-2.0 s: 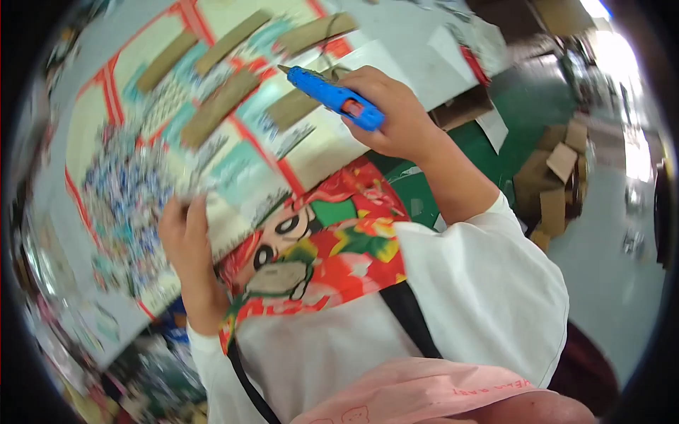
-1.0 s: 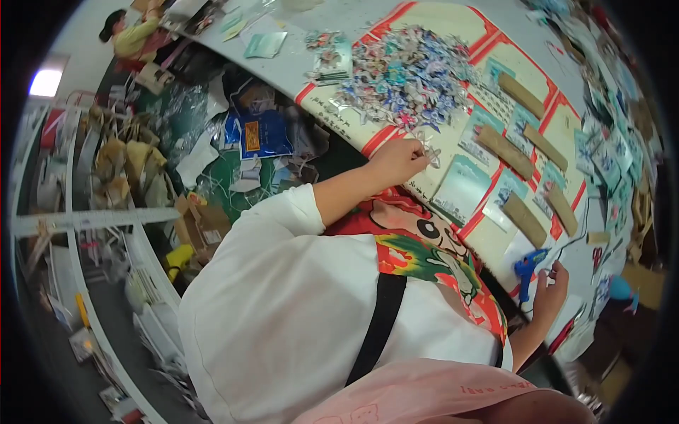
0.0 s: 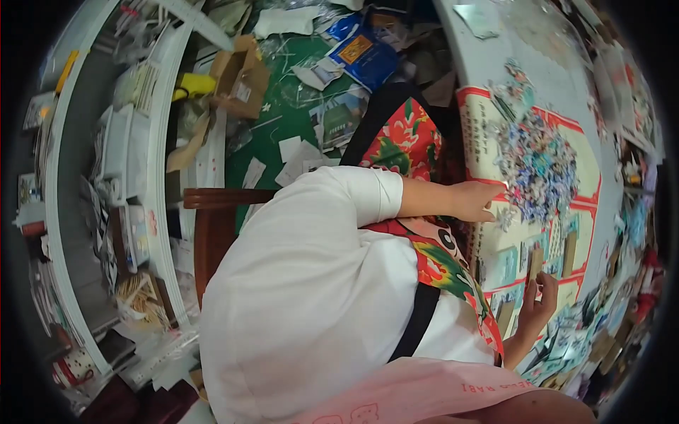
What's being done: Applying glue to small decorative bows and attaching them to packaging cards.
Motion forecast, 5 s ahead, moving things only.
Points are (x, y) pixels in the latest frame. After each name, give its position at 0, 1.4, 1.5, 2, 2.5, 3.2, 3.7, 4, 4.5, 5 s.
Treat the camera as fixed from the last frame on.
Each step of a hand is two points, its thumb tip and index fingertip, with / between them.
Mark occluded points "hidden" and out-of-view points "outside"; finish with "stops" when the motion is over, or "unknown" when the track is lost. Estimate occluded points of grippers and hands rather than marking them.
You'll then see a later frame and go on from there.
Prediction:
open cardboard box: (240, 77) (246, 86) (253, 84) (352, 94) (357, 87) (357, 87) (357, 87) (357, 87) (357, 87) hidden
bundle of glue sticks: hidden hidden hidden hidden hidden hidden hidden (394, 32) (547, 281) (514, 369)
left hand: (489, 217)/(498, 195) (242, 100)/(241, 99) (253, 92)/(251, 93) (368, 136)/(369, 140) (369, 129)/(372, 133) (360, 150)/(360, 154) (352, 105)/(352, 111) (416, 42)/(416, 43) (518, 326)/(525, 327) (514, 328)/(533, 319)
right hand: (533, 283)/(538, 274) (492, 143)/(483, 129) (490, 145)/(481, 130) (500, 187)/(493, 170) (514, 136)/(505, 126) (527, 116)/(522, 113) (534, 267)/(538, 253) (511, 335)/(519, 334) (493, 327)/(520, 310) (477, 380)/(480, 383)

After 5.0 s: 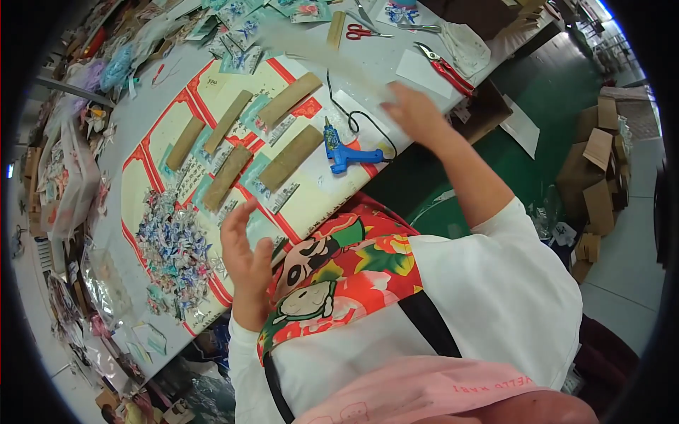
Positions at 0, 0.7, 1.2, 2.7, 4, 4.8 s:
blue hot glue gun: (342, 153) (342, 153) (342, 153) (330, 126) (325, 99) (380, 96)
bundle of glue sticks: (334, 64) (391, 81) stops
single long glue stick: hidden (427, 68) (479, 134) (306, 211) (311, 228) (488, 174)
left hand: (268, 235)/(244, 203) (224, 283)/(221, 272) (306, 202)/(308, 200) (304, 220)/(319, 209) (309, 166)/(320, 148) (214, 271)/(210, 270)
right hand: (385, 112)/(387, 97) (431, 84)/(438, 85) (429, 138)/(427, 136) (350, 160)/(340, 120) (341, 115)/(334, 81) (394, 120)/(377, 103)

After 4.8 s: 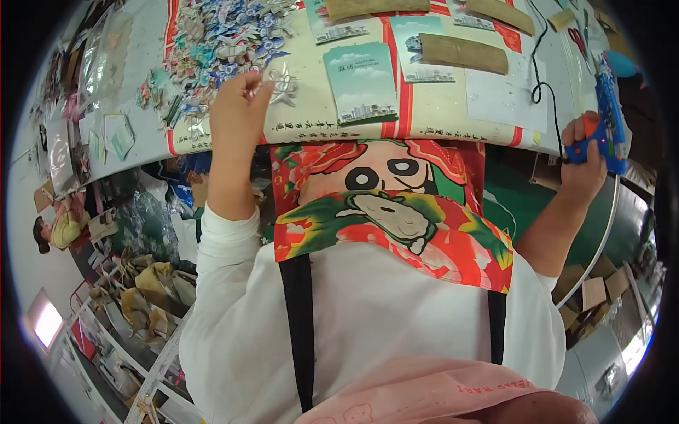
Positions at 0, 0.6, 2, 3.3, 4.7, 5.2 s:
blue hot glue gun: (607, 119) (519, 106) (479, 131) (481, 133) (470, 78) (452, 80)
single long glue stick: (603, 244) (558, 222) (560, 214) (561, 216) (537, 190) (548, 236)
blue swallow-shaped bow: (281, 87) (283, 86) (405, 101) (411, 101) (469, 138) (533, 199)
left hand: (266, 85)/(256, 81) (282, 93)/(272, 83) (395, 96)/(398, 89) (399, 97)/(399, 93) (425, 106)/(434, 98) (516, 198)/(503, 198)
right hand: (587, 135)/(582, 106) (506, 132)/(505, 103) (483, 163)/(471, 119) (477, 161)/(470, 126) (469, 112)/(472, 88) (449, 111)/(455, 85)

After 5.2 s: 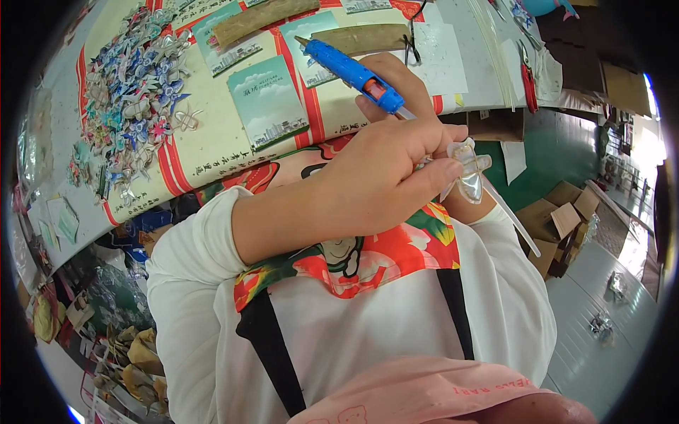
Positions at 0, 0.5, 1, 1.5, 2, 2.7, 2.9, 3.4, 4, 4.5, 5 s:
blue hot glue gun: (352, 74) (438, 75) (405, 109) (408, 111) (406, 112) (451, 61) (441, 64) (460, 75) stops
single long glue stick: (496, 197) (517, 164) (511, 166) (511, 169) (510, 170) (466, 166) (450, 170) (450, 122) stops
blue swallow-shaped bow: (467, 170) (301, 65) (286, 64) (287, 66) (288, 68) (254, 71) (250, 79) (247, 77) (294, 111) (291, 125) (287, 117)
left hand: (446, 175)/(432, 179) (291, 77)/(292, 87) (275, 72)/(272, 83) (277, 74)/(272, 83) (273, 74)/(275, 84) (243, 73)/(249, 83) (235, 79)/(241, 89) (226, 85)/(235, 89) (259, 113)/(269, 115) (273, 121)/(272, 113) (266, 117)/(266, 115)
right hand: (358, 105)/(357, 78) (424, 109)/(415, 79) (413, 138)/(405, 112) (408, 140)/(407, 119) (412, 139)/(395, 111) (458, 80)/(462, 60) (446, 81)/(449, 60) (410, 92)/(408, 76) (321, 96)/(316, 94) (313, 105)/(311, 104) (313, 105)/(311, 99)

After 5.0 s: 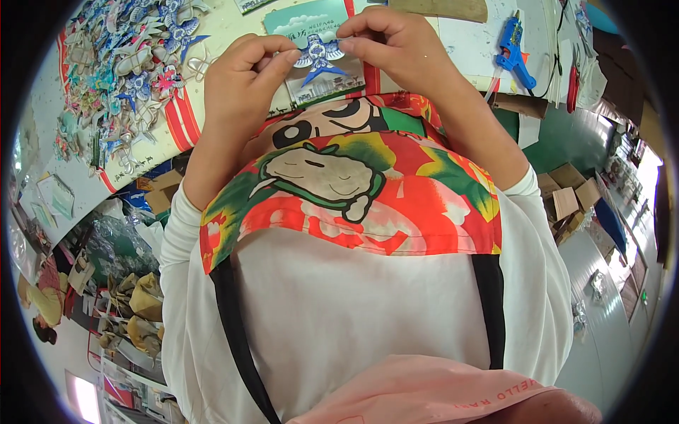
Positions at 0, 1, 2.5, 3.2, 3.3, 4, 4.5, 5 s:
blue swallow-shaped bow: (318, 58) (324, 57) (343, 58) (349, 60) (349, 60) (349, 60) (321, 56) (356, 12)
teal packaging card: (313, 48) (313, 48) (324, 54) (326, 54) (319, 56) (303, 56) (296, 53) (319, 6)
left hand: (291, 58)/(291, 54) (298, 59)/(292, 58) (273, 47)/(269, 24) (266, 33)/(260, 29) (262, 33)/(256, 29) (236, 35)/(233, 21) (221, 36)/(220, 22) outside
right hand: (347, 46)/(344, 39) (346, 48)/(347, 44) (345, 52)/(350, 49) (359, 49)/(356, 36) (402, 24)/(398, 7) outside outside unknown

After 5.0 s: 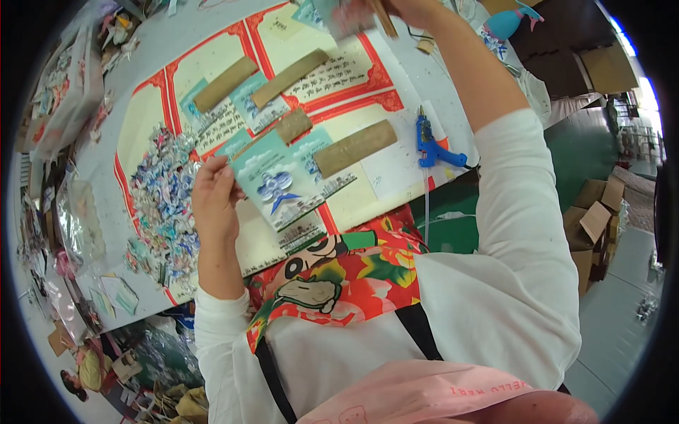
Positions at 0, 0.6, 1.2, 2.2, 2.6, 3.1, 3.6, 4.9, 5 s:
blue hot glue gun: (431, 143) (431, 143) (431, 143) (431, 143) (427, 139) (432, 136) (450, 120) (453, 124) (462, 140)
single long glue stick: (426, 207) (426, 207) (426, 207) (426, 207) (410, 215) (417, 211) (435, 215) (444, 229) (466, 248)
blue swallow-shaped bow: (278, 190) (338, 95) (330, 96) (330, 96) (330, 96) (330, 96) hidden hidden hidden
teal packaging card: (275, 181) (335, 94) (333, 96) (333, 96) (333, 96) (333, 96) hidden hidden hidden
brown bamboo weight: (382, 17) (367, 55) (355, 90) stops
pale pink swallow-shaped bow: hidden hidden hidden hidden hidden (179, 237) (244, 244) (392, 206) (356, 178)
left hand: (226, 169)/(225, 157) (301, 81)/(299, 76) (287, 109)/(285, 103) (220, 230)/(200, 226) (207, 222)/(194, 221) (177, 245)/(175, 241) (237, 247)/(237, 248) (379, 215)/(380, 214) (346, 187)/(348, 188)
right hand: (365, 45)/(354, 36) (383, 78)/(368, 61) (380, 96)/(360, 75) (432, 135)/(430, 113) (446, 150)/(445, 128) (444, 153)/(443, 129) (450, 141)/(458, 120) (430, 133)/(443, 111) (430, 152)/(439, 125)

